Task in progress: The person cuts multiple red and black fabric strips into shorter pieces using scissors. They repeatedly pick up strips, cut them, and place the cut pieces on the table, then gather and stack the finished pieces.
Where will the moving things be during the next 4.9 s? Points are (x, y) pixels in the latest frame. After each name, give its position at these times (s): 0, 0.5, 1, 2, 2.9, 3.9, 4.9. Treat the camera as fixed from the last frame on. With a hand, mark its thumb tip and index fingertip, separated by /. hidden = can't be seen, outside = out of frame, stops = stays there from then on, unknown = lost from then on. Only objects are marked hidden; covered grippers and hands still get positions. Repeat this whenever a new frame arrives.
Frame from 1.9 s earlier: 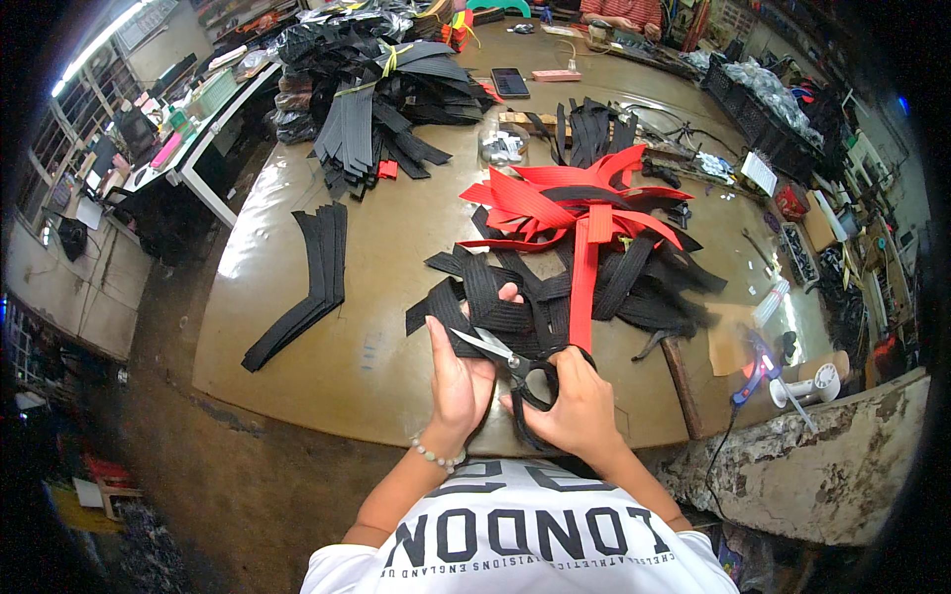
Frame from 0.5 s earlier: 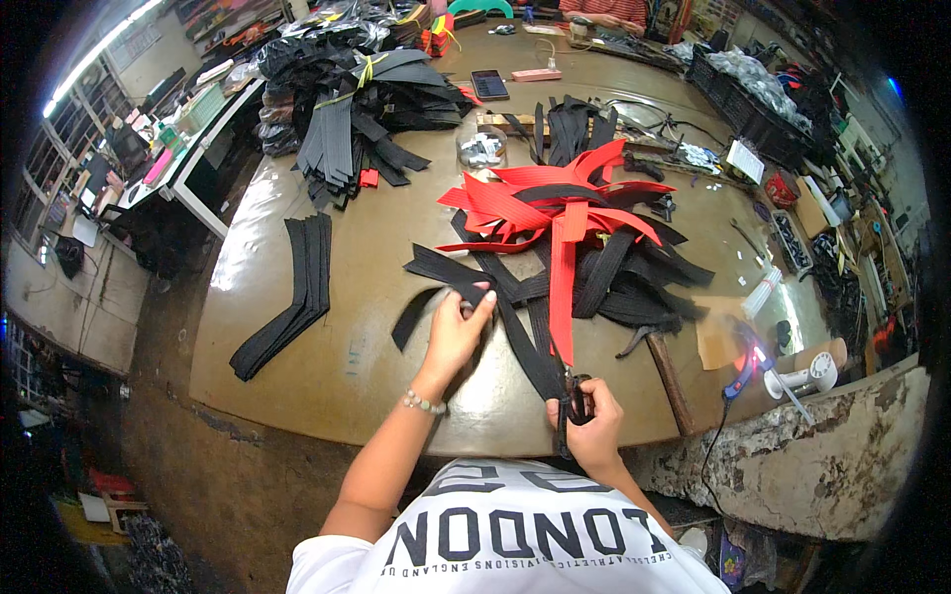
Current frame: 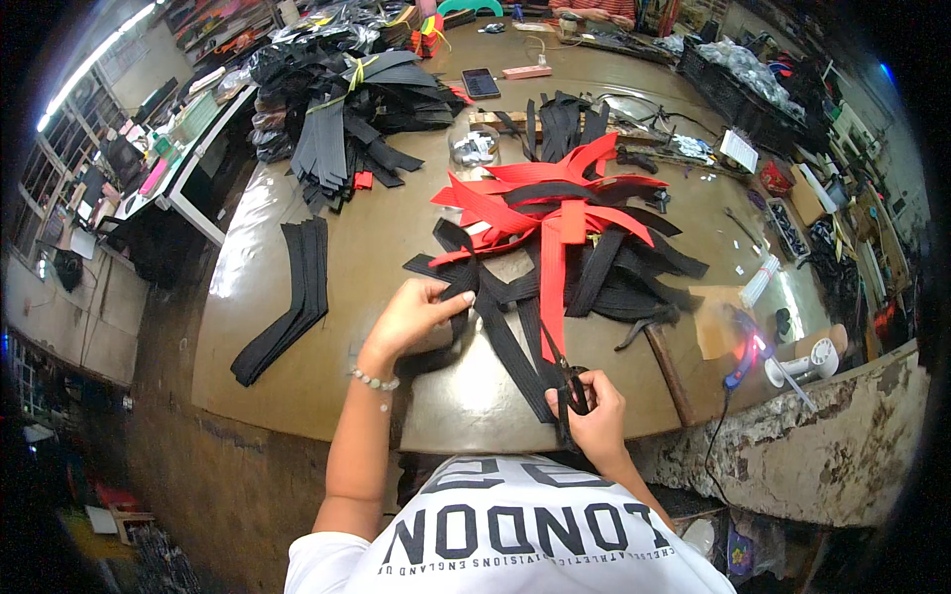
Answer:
black-handled scissors: (563, 371) (541, 362) (526, 356) (515, 360) (495, 371) (584, 322) (560, 340)
black V-shaped fabric strip: (452, 288) (450, 312) (452, 334) (442, 329) (443, 344) (305, 308) (305, 308)
left hand: (471, 297)/(453, 316) (471, 300)/(476, 289) (453, 316)/(458, 289) (443, 311)/(454, 283) (470, 320)/(485, 300) (453, 294)/(468, 325) (403, 325)/(410, 315)
right hand: (546, 393)/(574, 391) (527, 386)/(562, 373) (513, 382)/(552, 368) (496, 393)/(532, 379) (491, 404)/(525, 386) (556, 343)/(580, 341) (535, 367)/(557, 359)

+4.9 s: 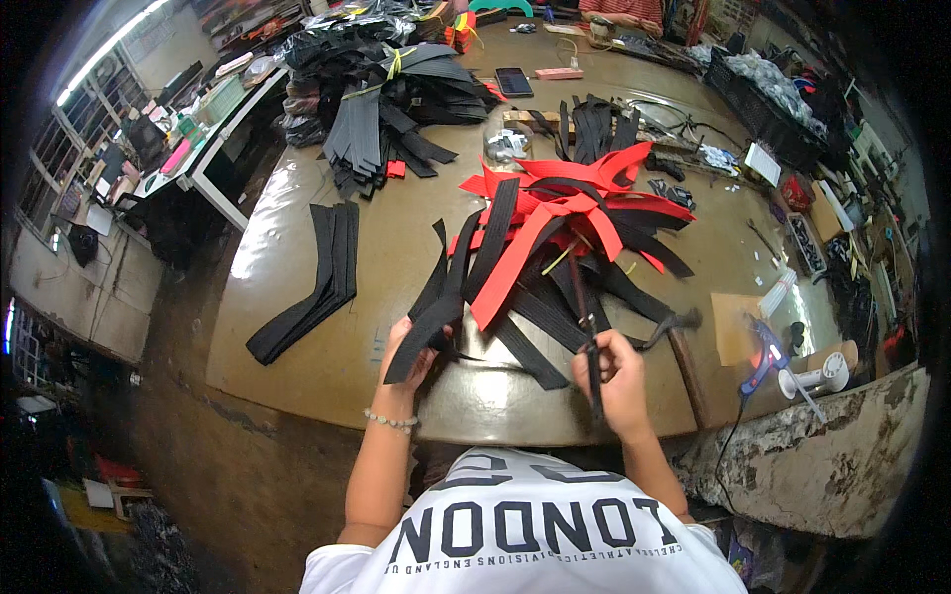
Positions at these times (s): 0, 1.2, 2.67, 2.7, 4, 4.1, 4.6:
black-handled scissors: (588, 336) (528, 349) (511, 387) (512, 391) (590, 296) (582, 323) (571, 363)
black V-shaped fabric strip: (431, 319) (462, 337) (419, 332) (382, 328) (337, 286) stops
black V-shaped fabric strip: hidden hidden hidden hidden (497, 307) (495, 320) (496, 329)
left hand: (433, 313)/(439, 304) (475, 315)/(481, 291) (428, 304)/(451, 308) (380, 300)/(408, 308) (487, 282)/(500, 281) (499, 300)/(508, 297) (499, 303)/(508, 286)
right hand: (564, 362)/(585, 354) (511, 386)/(551, 372) (512, 411)/(544, 393) (512, 414)/(543, 394) (617, 289)/(577, 335) (606, 324)/(568, 373) (557, 394)/(595, 377)

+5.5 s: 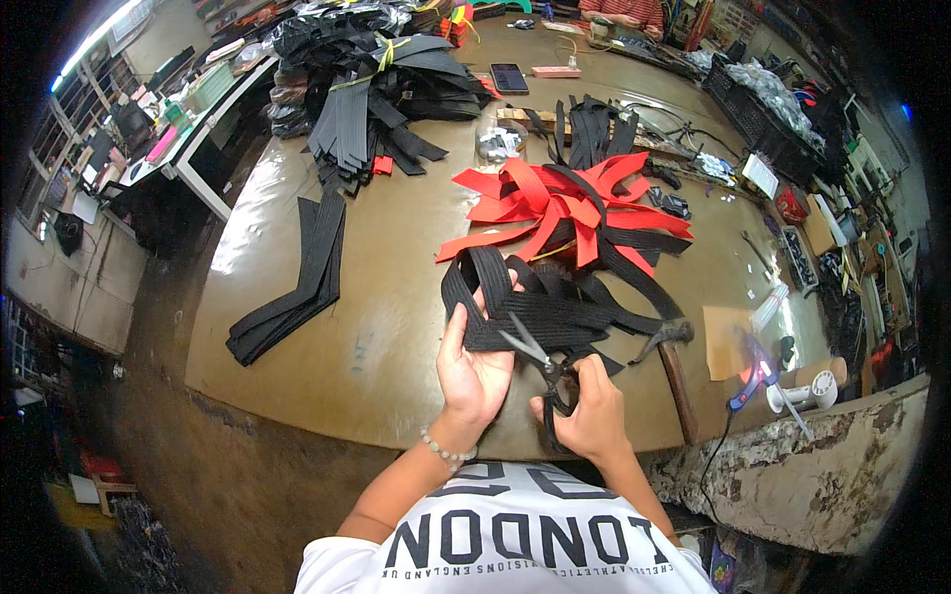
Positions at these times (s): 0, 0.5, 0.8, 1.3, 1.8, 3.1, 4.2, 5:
black-handled scissors: (548, 368) (539, 361) (534, 363) (530, 369) (503, 410) (547, 363) (537, 369) (509, 413)
black V-shaped fabric strip: (478, 330) (494, 324) (495, 342) (494, 343) (190, 300) (318, 287) stops
black V-shaped fabric strip: hidden hidden hidden hidden hidden (484, 321) (489, 326) (453, 351)
left hand: (461, 304)/(496, 275) (468, 308)/(512, 275) (535, 341)/(524, 291) (525, 328)/(537, 300) (237, 286)/(246, 291) (485, 321)/(497, 297) (467, 315)/(514, 286) (413, 314)/(436, 324)
right hand: (532, 398)/(571, 375) (524, 393)/(567, 371) (525, 397)/(562, 374) (529, 400)/(559, 375) (511, 427)/(532, 405) (536, 396)/(564, 387) (520, 403)/(562, 382) (497, 421)/(528, 404)

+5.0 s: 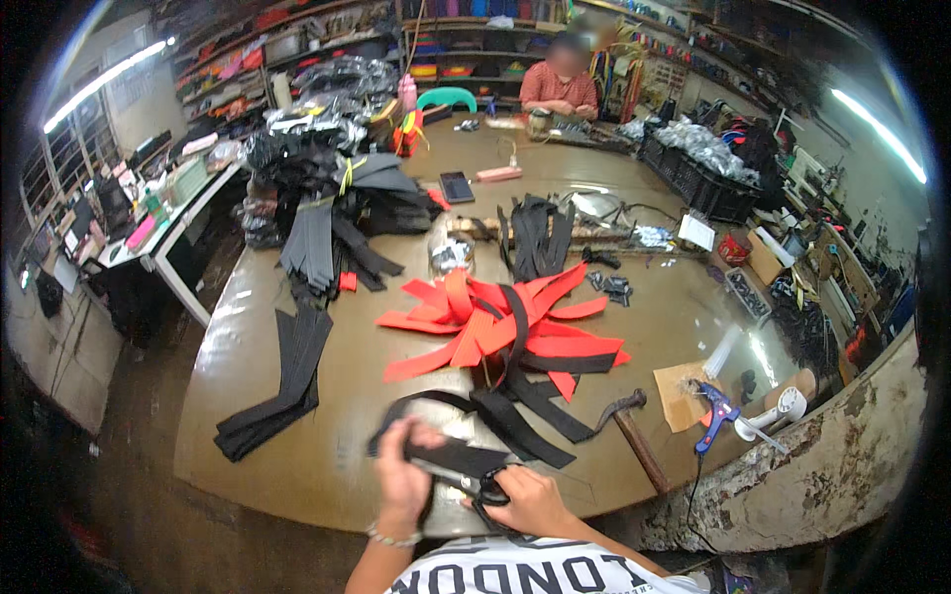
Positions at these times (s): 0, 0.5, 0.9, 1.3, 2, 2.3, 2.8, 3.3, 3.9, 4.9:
black-handled scissors: (483, 495) (475, 484) (534, 458) (564, 449) (503, 263) (648, 261) (540, 332) (559, 363) (498, 432) (502, 427)
black V-shaped fabric strip: (423, 445) (289, 396) (299, 396) stops
black V-shaped fabric strip: hidden hidden hidden (500, 397) (434, 405) (404, 365) (423, 397) (426, 409) stops
bunch of red fabric strips: (498, 319) (498, 319) (498, 319) (498, 319) (493, 336) (506, 334) (494, 349) (470, 352) stops
left hand: (385, 416)/(406, 424) (308, 391)/(276, 372) (446, 405)/(448, 419) (491, 369)/(485, 394) (421, 387)/(432, 390) (391, 379)/(400, 386) (421, 385)/(428, 390) (433, 393)/(436, 393) (427, 396)/(430, 384) (419, 390)/(442, 363)
right hand: (473, 503)/(500, 484) (485, 501)/(498, 481) (510, 476)/(532, 466) (530, 459)/(552, 441) (487, 279)/(504, 275) (615, 265)/(632, 270) (529, 350)/(555, 333) (521, 378)/(551, 347) (487, 475)/(528, 442) (495, 463)/(517, 438)

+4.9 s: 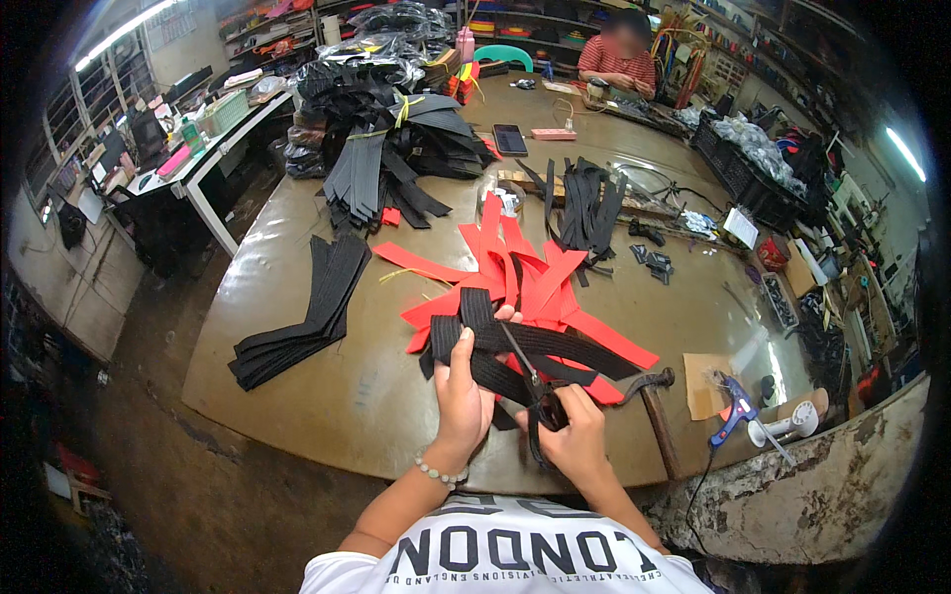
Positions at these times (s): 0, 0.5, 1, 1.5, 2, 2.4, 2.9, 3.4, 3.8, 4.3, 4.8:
black-handled scissors: (535, 382) (518, 387) (500, 404) (498, 432) (538, 415) (549, 418) (548, 419) (529, 396) (529, 396) (530, 385) (522, 413)
black V-shaped fabric strip: (464, 356) (475, 354) (471, 370) (179, 303) (319, 324) (328, 322) stops
black V-shaped fabric strip: hidden hidden hidden (453, 327) (453, 327) (450, 322) (470, 317) (458, 361) (462, 371) (453, 364) (454, 357)
left hand: (461, 329)/(487, 305) (453, 344)/(502, 312) (493, 359)/(507, 349) (227, 290)/(217, 293) (363, 316)/(347, 314) (466, 323)/(444, 330) (474, 322)/(455, 322) (452, 346)/(458, 329) (460, 356)/(464, 341) (454, 349)/(462, 331) (430, 348)/(461, 326)
right hand: (522, 419)/(548, 396) (515, 425)/(547, 400) (502, 439)/(527, 418) (509, 452)/(523, 427) (524, 434)/(547, 418) (526, 441)/(555, 420) (528, 435)/(555, 414) (517, 431)/(558, 406) (517, 430)/(556, 410) (511, 414)/(548, 400) (508, 443)/(545, 412)

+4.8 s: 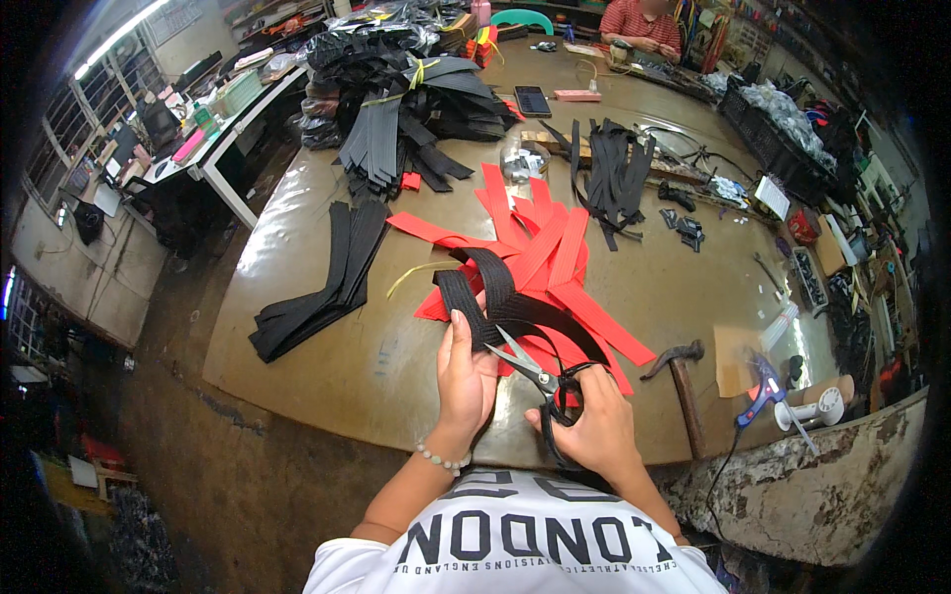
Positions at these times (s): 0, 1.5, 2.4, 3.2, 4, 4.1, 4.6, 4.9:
black-handled scissors: (547, 383) (545, 394) (547, 343) (586, 365) (576, 394) (551, 402) (561, 382) (575, 383)
black V-shaped fabric strip: (475, 324) (448, 348) (503, 364) (336, 297) (350, 288) stops
red V-shaped fabric strip: hidden hidden hidden hidden (472, 326) (474, 337) (494, 348) (504, 348)
left hand: (450, 314)/(483, 292) (475, 330)/(487, 318) (534, 364)/(548, 348) (364, 296)/(315, 269) (491, 305)/(489, 305) (487, 321)/(487, 324) (504, 325)/(506, 307) (511, 323)/(511, 301)
right hand: (531, 416)/(570, 383) (536, 417)/(565, 392) (524, 383)/(538, 369) (565, 374)/(571, 373) (552, 408)/(565, 389) (529, 432)/(548, 401) (540, 414)/(581, 395) (550, 416)/(594, 403)

